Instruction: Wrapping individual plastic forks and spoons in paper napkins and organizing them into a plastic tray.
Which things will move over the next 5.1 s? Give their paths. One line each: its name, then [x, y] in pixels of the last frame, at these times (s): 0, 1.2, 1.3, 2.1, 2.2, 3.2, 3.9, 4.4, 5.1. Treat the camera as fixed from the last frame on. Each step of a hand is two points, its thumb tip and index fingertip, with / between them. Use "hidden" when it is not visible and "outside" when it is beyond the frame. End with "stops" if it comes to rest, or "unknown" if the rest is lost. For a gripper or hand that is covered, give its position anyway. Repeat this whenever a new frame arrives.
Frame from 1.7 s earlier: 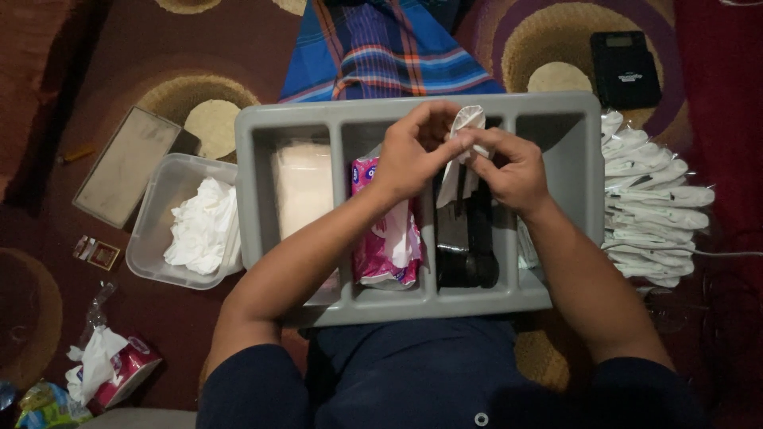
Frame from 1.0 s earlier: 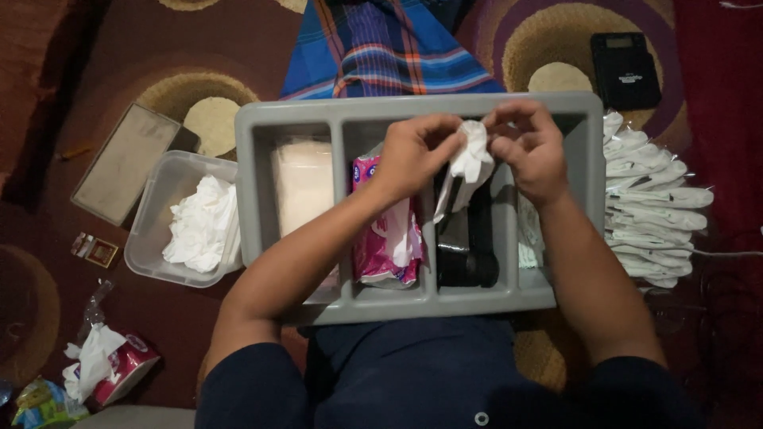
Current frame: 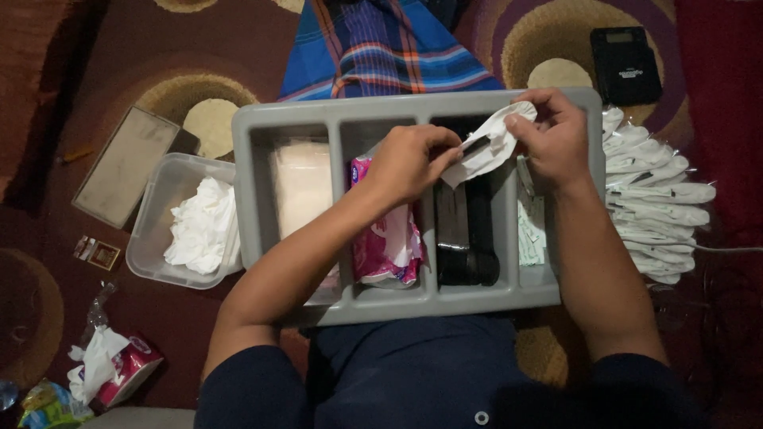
black plastic cutlery in white napkin: [490, 143] [507, 125] [509, 124] [508, 114] [509, 114] [504, 111] [495, 112] [491, 116] [493, 117]
left hand: [455, 152]/[460, 144] [466, 151]/[472, 114] [466, 150]/[476, 134] [463, 151]/[469, 128] [464, 150]/[468, 130] [450, 145]/[462, 130] [436, 129]/[444, 106] [434, 135]/[435, 136] [435, 143]/[438, 142]
right hand: [511, 117]/[520, 100] [539, 103]/[548, 87] [540, 102]/[550, 86] [546, 94]/[558, 82] [546, 94]/[559, 81] [539, 99]/[552, 86] [527, 101]/[538, 88] stops

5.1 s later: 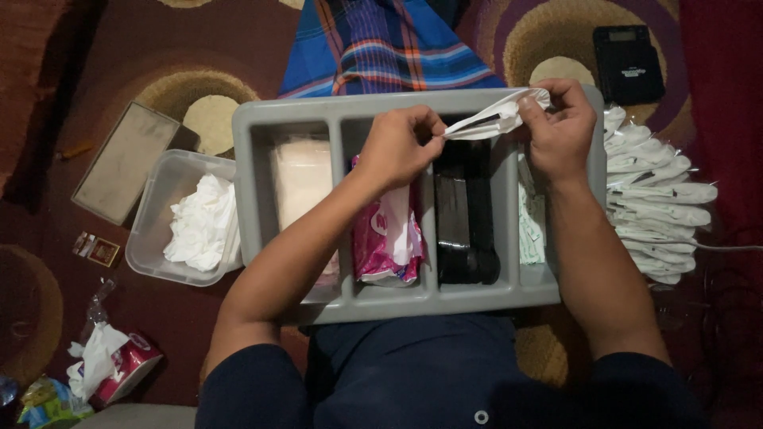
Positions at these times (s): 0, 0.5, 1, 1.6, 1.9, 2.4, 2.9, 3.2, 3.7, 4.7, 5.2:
black plastic cutlery in white napkin: [495, 116] [495, 116] [496, 117] [499, 114] [503, 113] [498, 116] [493, 121] [492, 122] [494, 122] [496, 123] [486, 160]
left hand: [437, 142]/[440, 140] [438, 139]/[441, 135] [442, 135]/[446, 131] [441, 131]/[448, 116] [443, 147]/[452, 135] [455, 143]/[453, 116] [442, 127]/[441, 127] [446, 134]/[435, 146] [442, 139]/[436, 130] [440, 138]/[449, 124] [444, 146]/[453, 136]
right hand: [526, 104]/[536, 90] [525, 105]/[535, 91] [526, 105]/[536, 92] [527, 103]/[539, 89] [536, 97]/[545, 86] [530, 100]/[541, 87] [527, 107]/[537, 92] [527, 107]/[538, 93] [528, 105]/[538, 91] [522, 115]/[533, 84] [514, 171]/[489, 141]

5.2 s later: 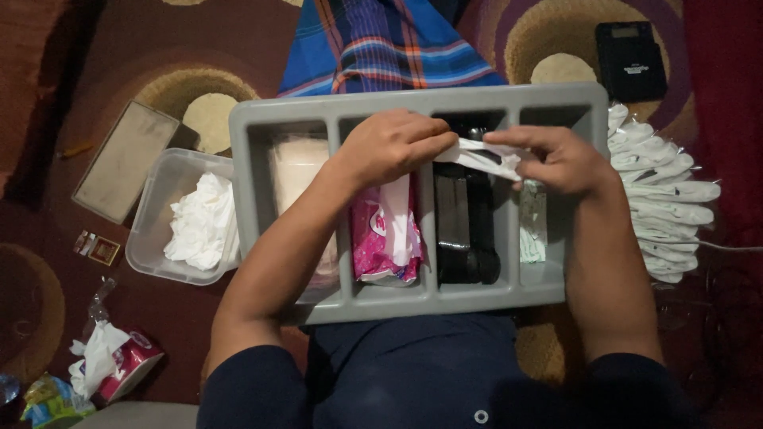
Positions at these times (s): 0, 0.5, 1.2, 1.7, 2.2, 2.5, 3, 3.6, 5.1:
black plastic cutlery in white napkin: [486, 157] [482, 158] [487, 133] [485, 134] [486, 137] [482, 142] [481, 152] [472, 169] [476, 165]
left hand: [443, 145]/[452, 134] [447, 139]/[453, 124] [450, 137]/[448, 118] [451, 136]/[447, 108] [450, 141]/[463, 126] [449, 132]/[460, 122] [452, 135]/[445, 133] [437, 153]/[445, 151] [438, 167]/[439, 159]
right hand: [515, 169]/[489, 138] [520, 172]/[481, 143] [526, 160]/[495, 118] [528, 162]/[495, 121] [526, 161]/[494, 124] [520, 163]/[482, 128] [509, 171]/[475, 139] [502, 181]/[465, 159] [493, 170]/[486, 153]

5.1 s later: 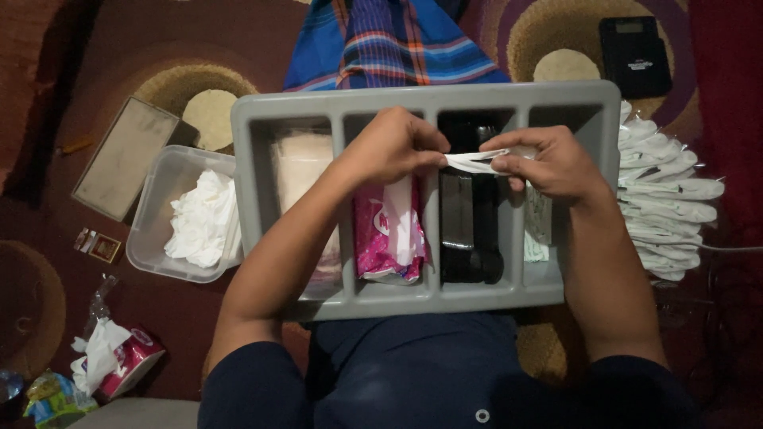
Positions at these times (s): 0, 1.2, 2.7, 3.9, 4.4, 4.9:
black plastic cutlery in white napkin: [479, 161] [523, 96] [674, 51] [671, 40] [684, 36] [567, 54]
left hand: [441, 162]/[443, 155] [477, 147]/[470, 144] [414, 131]/[408, 127] [576, 205]/[574, 206] [600, 196]/[593, 191] [525, 119]/[528, 101]
right hand: [497, 166]/[490, 149] [488, 135]/[479, 129] [655, 70]/[648, 61] [637, 68]/[628, 63] [643, 68]/[634, 62] [536, 107]/[536, 107]

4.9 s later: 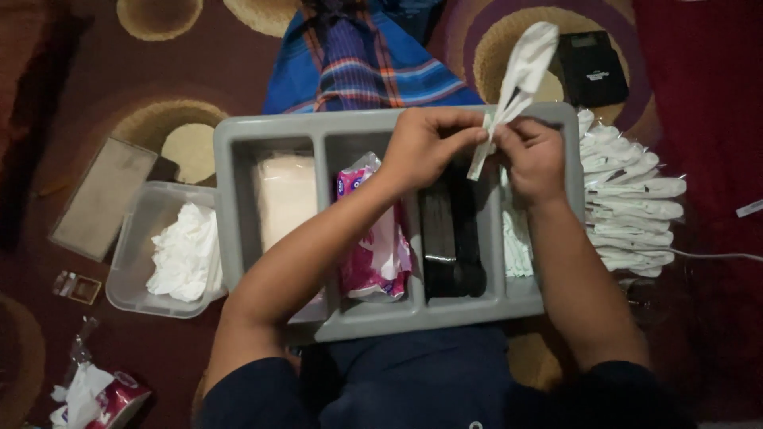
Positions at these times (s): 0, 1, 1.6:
black plastic cutlery in white napkin: [521, 79] [470, 117] [466, 115]
paper-wrapped toothpick: [482, 148] [466, 144] [465, 143]
left hand: [485, 138]/[486, 122] [464, 132]/[459, 120] [464, 131]/[464, 128]
right hand: [499, 127]/[499, 126] [468, 161]/[467, 157] [465, 160]/[460, 157]

